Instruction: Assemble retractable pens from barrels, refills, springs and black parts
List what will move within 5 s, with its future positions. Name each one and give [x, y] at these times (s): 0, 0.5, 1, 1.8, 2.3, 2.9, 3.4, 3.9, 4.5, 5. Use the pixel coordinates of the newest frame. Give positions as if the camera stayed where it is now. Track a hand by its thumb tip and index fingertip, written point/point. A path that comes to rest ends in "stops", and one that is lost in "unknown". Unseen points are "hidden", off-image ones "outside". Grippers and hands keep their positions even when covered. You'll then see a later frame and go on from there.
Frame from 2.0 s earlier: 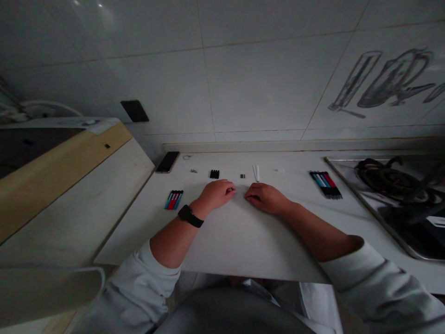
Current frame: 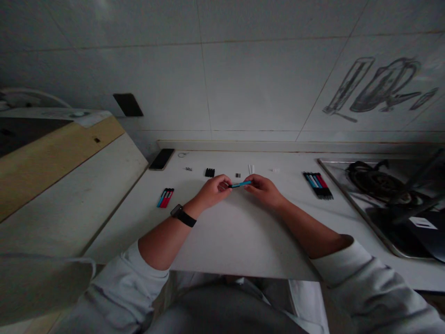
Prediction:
blue pen barrel: [241, 185] [242, 187] [238, 187] [237, 185] [238, 186] [240, 188] [249, 187] [246, 193] [246, 203] [251, 200]
small white clicker part: hidden hidden [282, 169] [263, 174] [248, 179] hidden hidden hidden hidden hidden
left hand: [231, 191]/[231, 187] [235, 196]/[236, 193] [232, 194]/[233, 192] [231, 193]/[232, 191] [232, 193]/[233, 191] [233, 194]/[234, 192] [236, 193]/[236, 191] [231, 189]/[234, 188] [216, 177]/[219, 175] [189, 171]/[191, 165]
right hand: [244, 187]/[245, 185] [243, 189]/[242, 189] [283, 169]/[281, 164] unknown

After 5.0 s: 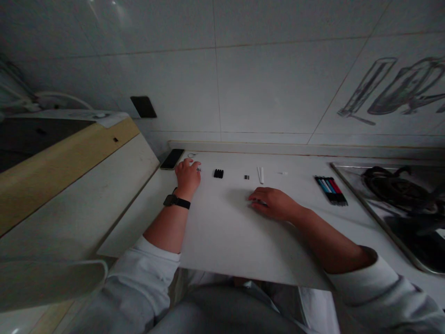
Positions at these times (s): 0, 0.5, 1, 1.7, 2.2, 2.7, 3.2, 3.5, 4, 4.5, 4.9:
black pen grip section: [222, 173] [222, 173] [222, 173] [226, 175] [244, 169] [256, 180] [252, 182] [251, 180] [249, 182] stops
small metal spring: hidden hidden hidden hidden [219, 164] [239, 177] [238, 180] [240, 180] [241, 182] stops
left hand: [198, 171]/[201, 165] [201, 172]/[203, 171] [216, 167]/[214, 169] [211, 163]/[210, 165] [219, 166]/[217, 165] [240, 178]/[237, 177] [239, 183]/[237, 180] [240, 181]/[238, 182] [241, 182]/[240, 187] stops
right hand: [253, 205]/[248, 202] [251, 204]/[247, 202] [250, 186]/[245, 184] [231, 174]/[225, 173] [244, 172]/[239, 169] [257, 183]/[253, 175] [258, 185]/[252, 183] stops

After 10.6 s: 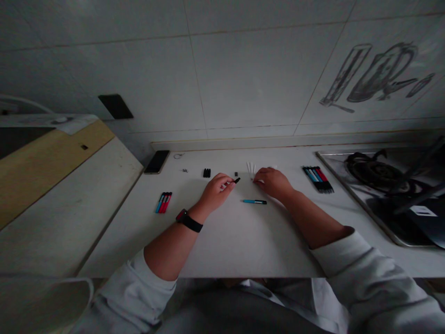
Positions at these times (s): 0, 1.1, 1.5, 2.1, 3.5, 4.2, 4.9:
blue pen barrel: [255, 201] [255, 201] [255, 201] [255, 201] [253, 178] [254, 174] [244, 183]
black pen grip section: [236, 181] [233, 182] [232, 183] [234, 186] [227, 174] [227, 177] [231, 184]
white pen refill: [254, 172] [250, 183] [245, 181] [243, 186] [234, 172] [237, 175] hidden
left hand: [234, 184]/[234, 185] [231, 186]/[230, 183] [232, 186]/[231, 184] [234, 189]/[233, 186] [226, 178]/[225, 175] [225, 179]/[225, 176] [233, 183]/[232, 188]
right hand: [257, 182]/[254, 183] [252, 186]/[249, 187] [250, 180]/[246, 182] [246, 183]/[241, 185] [251, 180]/[250, 179] [253, 175]/[251, 174] [246, 184]/[243, 184]

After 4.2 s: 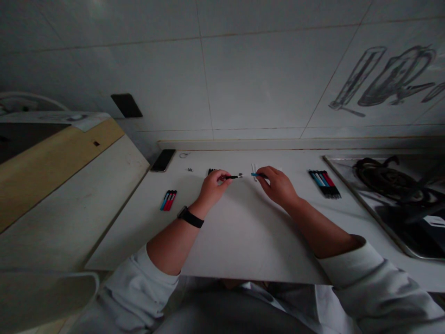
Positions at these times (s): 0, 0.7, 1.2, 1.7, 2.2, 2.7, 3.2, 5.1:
blue pen barrel: [259, 175] [248, 184] [250, 183] [250, 184] [250, 183] [249, 184] [248, 185] [314, 147]
black pen grip section: [232, 177] [235, 185] [236, 183] [238, 183] [238, 184] [238, 185] [239, 185] [298, 162]
left hand: [230, 180]/[230, 177] [237, 184]/[236, 189] [237, 185]/[237, 180] [234, 180]/[234, 182] [234, 180]/[235, 184] [236, 181]/[236, 187] [236, 183]/[236, 188] [238, 185]/[239, 187]
right hand: [258, 177]/[255, 175] [250, 186]/[248, 185] [250, 185]/[248, 185] [250, 185]/[247, 184] [250, 185]/[248, 184] [250, 185]/[248, 185] [250, 186]/[247, 185] [316, 145]/[327, 136]

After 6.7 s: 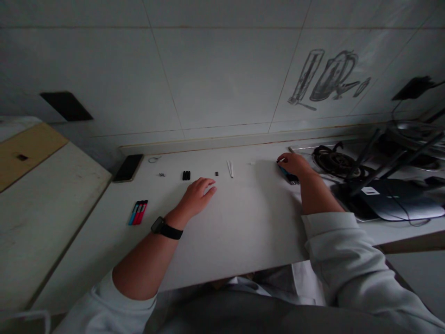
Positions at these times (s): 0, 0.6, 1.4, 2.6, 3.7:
red pen barrel: [141, 212] [141, 212] [141, 212] [141, 212] [207, 193]
right hand: [280, 164]/[278, 161] [279, 165]/[278, 163] [249, 161]/[244, 157] [227, 195]/[223, 197] [222, 197]/[216, 189]

